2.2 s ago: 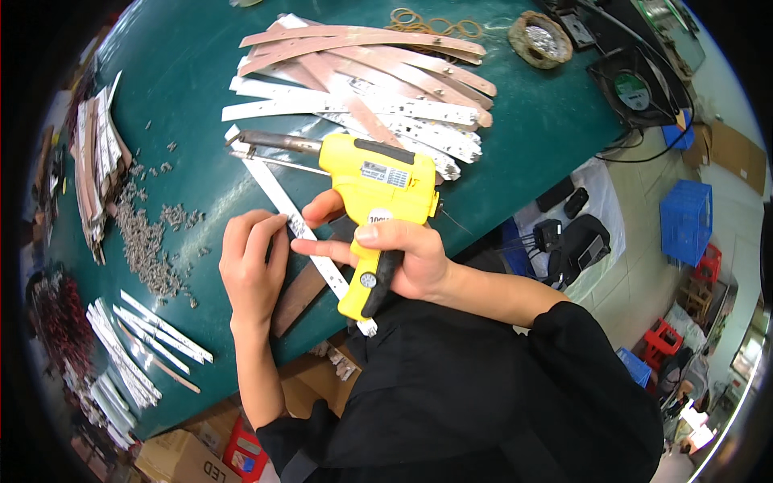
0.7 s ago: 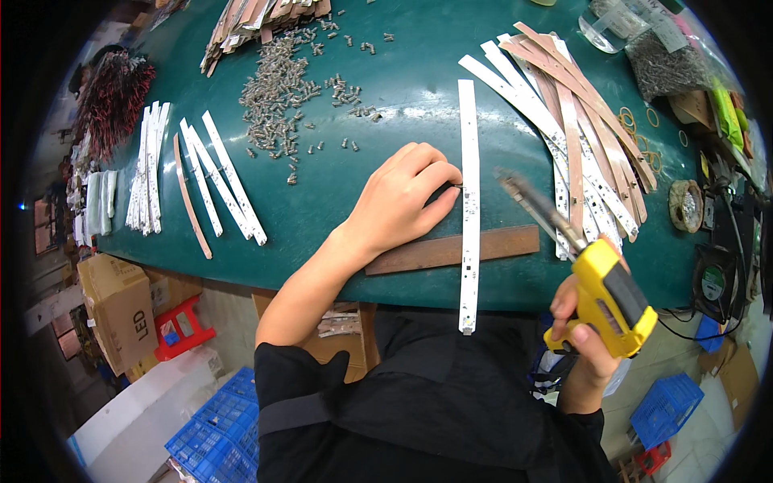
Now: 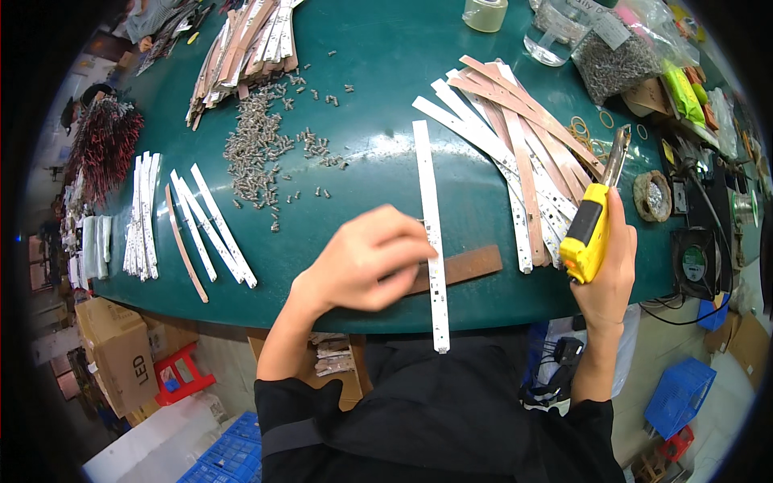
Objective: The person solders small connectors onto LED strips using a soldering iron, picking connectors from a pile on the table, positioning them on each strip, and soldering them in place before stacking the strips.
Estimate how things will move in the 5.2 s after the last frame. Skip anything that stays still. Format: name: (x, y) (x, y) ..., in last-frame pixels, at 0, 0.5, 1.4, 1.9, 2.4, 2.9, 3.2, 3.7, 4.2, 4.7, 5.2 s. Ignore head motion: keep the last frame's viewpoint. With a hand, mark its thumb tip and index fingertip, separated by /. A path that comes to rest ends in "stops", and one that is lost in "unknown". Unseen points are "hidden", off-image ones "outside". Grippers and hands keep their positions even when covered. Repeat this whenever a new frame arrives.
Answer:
yellow soldering gun: (588, 227) (556, 218) (549, 269) (631, 293) (543, 231) (516, 240) (528, 247) (662, 284) (706, 351) (699, 362) (698, 342)
white LED strip: (431, 229) (435, 236) (227, 226) stops
white LED strip: (486, 146) (486, 146) (486, 146) (486, 146) (486, 146) (412, 221) (415, 225) (414, 229) (427, 245) (413, 230) (413, 230)
copper-backed LED strip: (534, 116) (534, 116) (534, 116) (504, 121) hidden hidden hidden hidden hidden hidden hidden
left hand: (407, 265)/(430, 258) (426, 310)/(448, 306) (284, 246)/(295, 230) (451, 116)/(460, 110) (286, 178)/(288, 169) (356, 198)/(358, 191) (386, 221)/(389, 210) (478, 250)/(488, 241) (420, 233)/(434, 223) (499, 249)/(511, 241) (487, 222)/(505, 212)
right hand: (571, 248)/(612, 191) (545, 235)/(579, 172) (503, 296)/(552, 213) (588, 305)/(603, 256) (543, 270)/(506, 223) (507, 278)/(483, 225) (528, 286)/(505, 231) (644, 324)/(656, 239) (691, 377)/(707, 343) (676, 389)/(694, 356) (675, 368)/(688, 334)

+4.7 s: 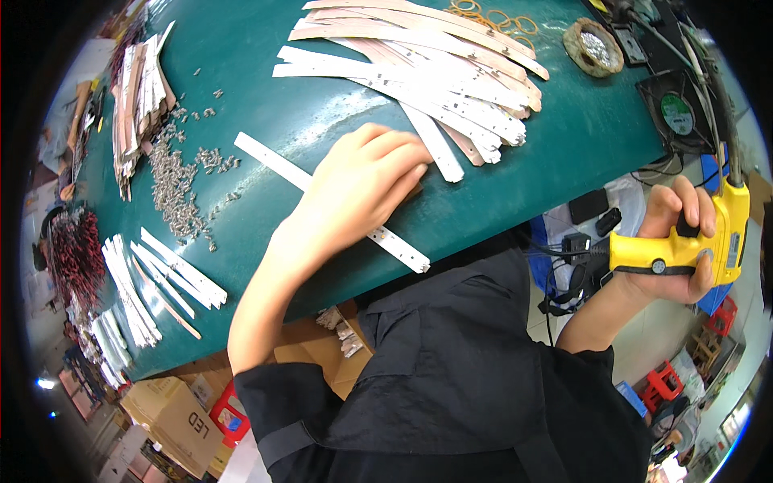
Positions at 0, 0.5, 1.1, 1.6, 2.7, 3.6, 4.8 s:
yellow soldering gun: (725, 235) (715, 208) (606, 155) (655, 138) (440, 133) (429, 153) (476, 154)
small metal connector: hidden hidden hidden hidden (302, 205) (323, 179) (319, 189)
left hand: (411, 169)/(423, 155) (377, 147)/(393, 126) (413, 130)/(429, 105) (468, 109)/(451, 90) (303, 217)/(302, 199) (315, 184)/(316, 175) (319, 197)/(314, 182)
right hand: (704, 276)/(715, 227) (695, 250)/(699, 199) (595, 196)/(589, 116) (641, 185)/(635, 92) (459, 201)/(392, 150) (428, 202)/(385, 145) (480, 214)/(430, 179)

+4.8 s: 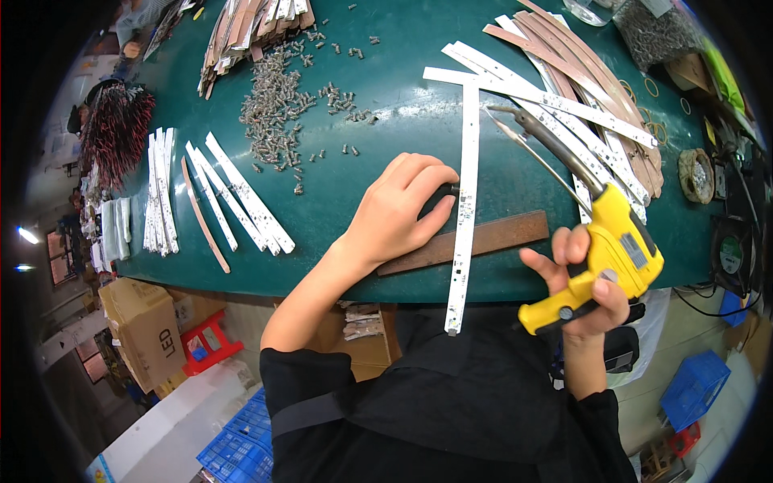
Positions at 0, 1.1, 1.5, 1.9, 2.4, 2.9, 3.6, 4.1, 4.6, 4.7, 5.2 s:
yellow soldering gun: (621, 242) (587, 286) (628, 280) (664, 274) (673, 264) (678, 266) (700, 300) (668, 256) (579, 203) (574, 197) (584, 182)
white LED strip: (466, 203) (466, 203) (466, 203) (466, 204) (238, 165) (222, 201) (216, 205) stops
white LED strip: (546, 99) (546, 99) (546, 99) (546, 99) (546, 99) (546, 99) (550, 115) (471, 217) stops
left hand: (448, 195)/(455, 180) (449, 192)/(452, 182) (449, 193)/(452, 183) (470, 233)/(457, 200) (249, 173)/(236, 170) (236, 198)/(213, 191) (494, 87)/(506, 76) (438, 187)/(456, 178) (339, 114)/(335, 105) (332, 110)/(327, 102) (465, 257)/(468, 251)
right hand: (605, 287)/(575, 239) (558, 320)/(567, 236) (598, 315)/(614, 226) (639, 301)/(638, 235) (648, 292)/(650, 234) (653, 290)/(654, 229) (678, 316)/(691, 261) (649, 297)/(653, 221) (566, 246)/(542, 176) (562, 243)/(533, 182) (569, 221)/(543, 153)

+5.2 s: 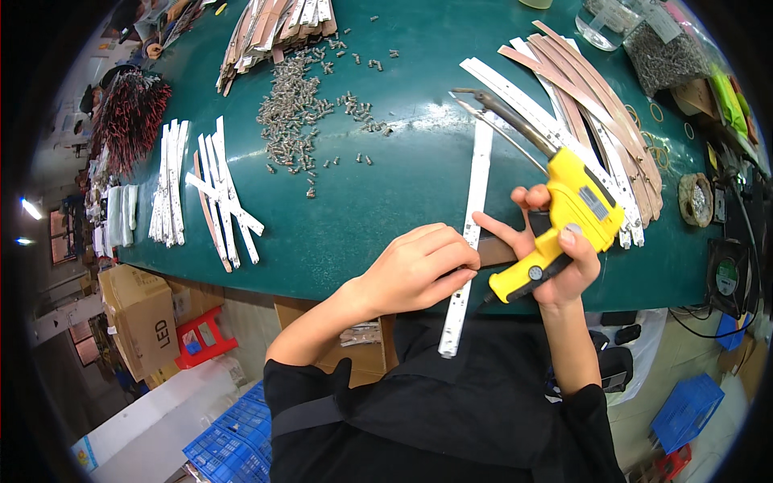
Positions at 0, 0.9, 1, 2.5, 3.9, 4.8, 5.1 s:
yellow soldering gun: (582, 203) (578, 213) (578, 213) (581, 302) (632, 218) (502, 312) (564, 308)
white LED strip: (471, 235) (472, 235) (471, 235) (471, 234) (471, 234) (249, 192) (249, 198)
white LED strip: (559, 136) (559, 136) (559, 136) (559, 136) (559, 136) (457, 178) (455, 195)
left hand: (466, 270)/(469, 264) (449, 222)/(456, 213) (450, 222)/(455, 214) (450, 225)/(452, 214) (447, 237)/(456, 223) (261, 217)/(275, 196) (345, 174)/(342, 159)
right hand: (566, 240)/(545, 173) (561, 251)/(538, 187) (560, 252)/(537, 188) (557, 340)/(563, 255) (630, 236)/(655, 181) (513, 304)/(505, 282) (515, 321)/(582, 247)

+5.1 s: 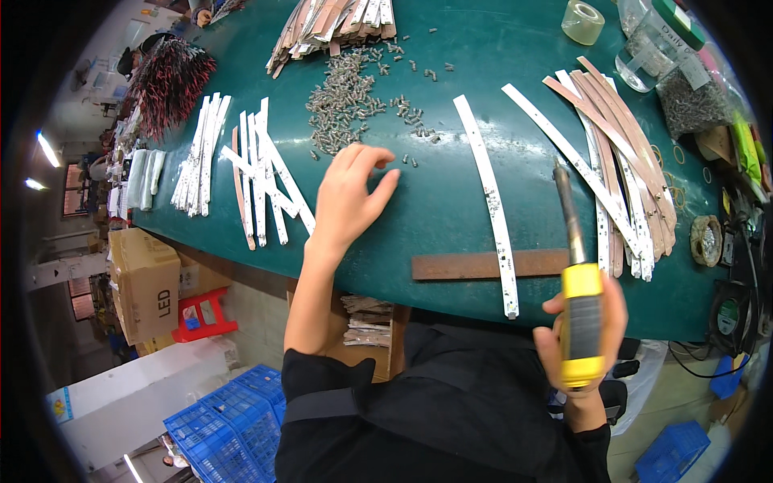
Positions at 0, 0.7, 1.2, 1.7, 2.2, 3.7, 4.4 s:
yellow soldering gun: (581, 320) (603, 252) (599, 255) (598, 255) (627, 285) (640, 251) (571, 284)
white LED strip: (495, 205) (489, 210) (494, 213) (494, 216) (496, 219) (496, 219) (450, 234)
white LED strip: (579, 163) (579, 163) (579, 163) (579, 163) (579, 163) (579, 163) (534, 181)
small metal connector: hidden (478, 209) (480, 203) (482, 203) (483, 203) (483, 204) (440, 240)
left hand: (387, 173)/(387, 158) (474, 217)/(474, 203) (472, 208)/(476, 198) (479, 208)/(484, 201) (478, 214)/(481, 197) (474, 211)/(477, 196) (486, 289)/(509, 284)
right hand: (534, 329)/(603, 265) (587, 280)/(578, 225) (582, 282)/(571, 229) (580, 283)/(567, 231) (600, 319)/(607, 236) (637, 264)/(663, 216) (552, 290)/(594, 245)

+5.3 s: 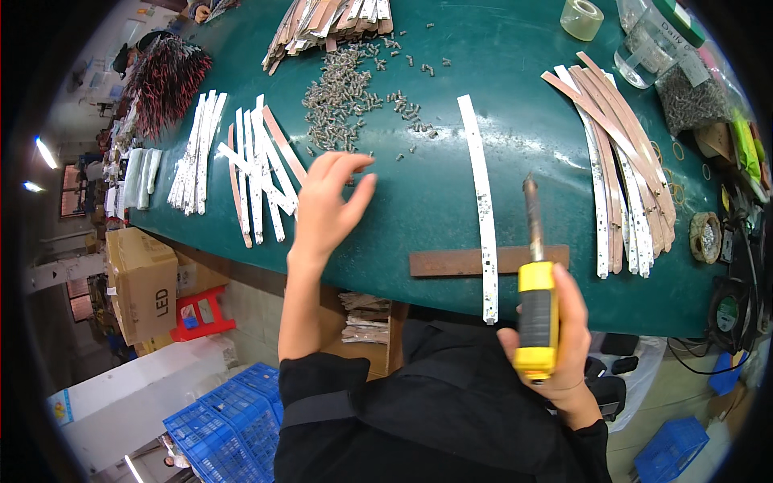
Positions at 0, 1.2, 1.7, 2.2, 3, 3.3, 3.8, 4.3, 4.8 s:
yellow soldering gun: (536, 316) (589, 243) (589, 242) (591, 245) (583, 283) (581, 283) (663, 298) (661, 277) (683, 310)
left hand: (369, 179)/(367, 163) (469, 199)/(471, 190) (470, 196)/(474, 189) (472, 203)/(479, 191) (472, 200)/(474, 188) (471, 201)/(473, 189) (469, 202)/(469, 192) (470, 202)/(475, 188) (483, 288)/(508, 282)
right hand: (498, 333)/(558, 267) (567, 268)/(561, 219) (566, 268)/(559, 221) (569, 272)/(563, 221) (552, 313)/(570, 238) (552, 303)/(575, 229) (628, 305)/(677, 252) (640, 279)/(686, 248) (645, 313)/(675, 273)

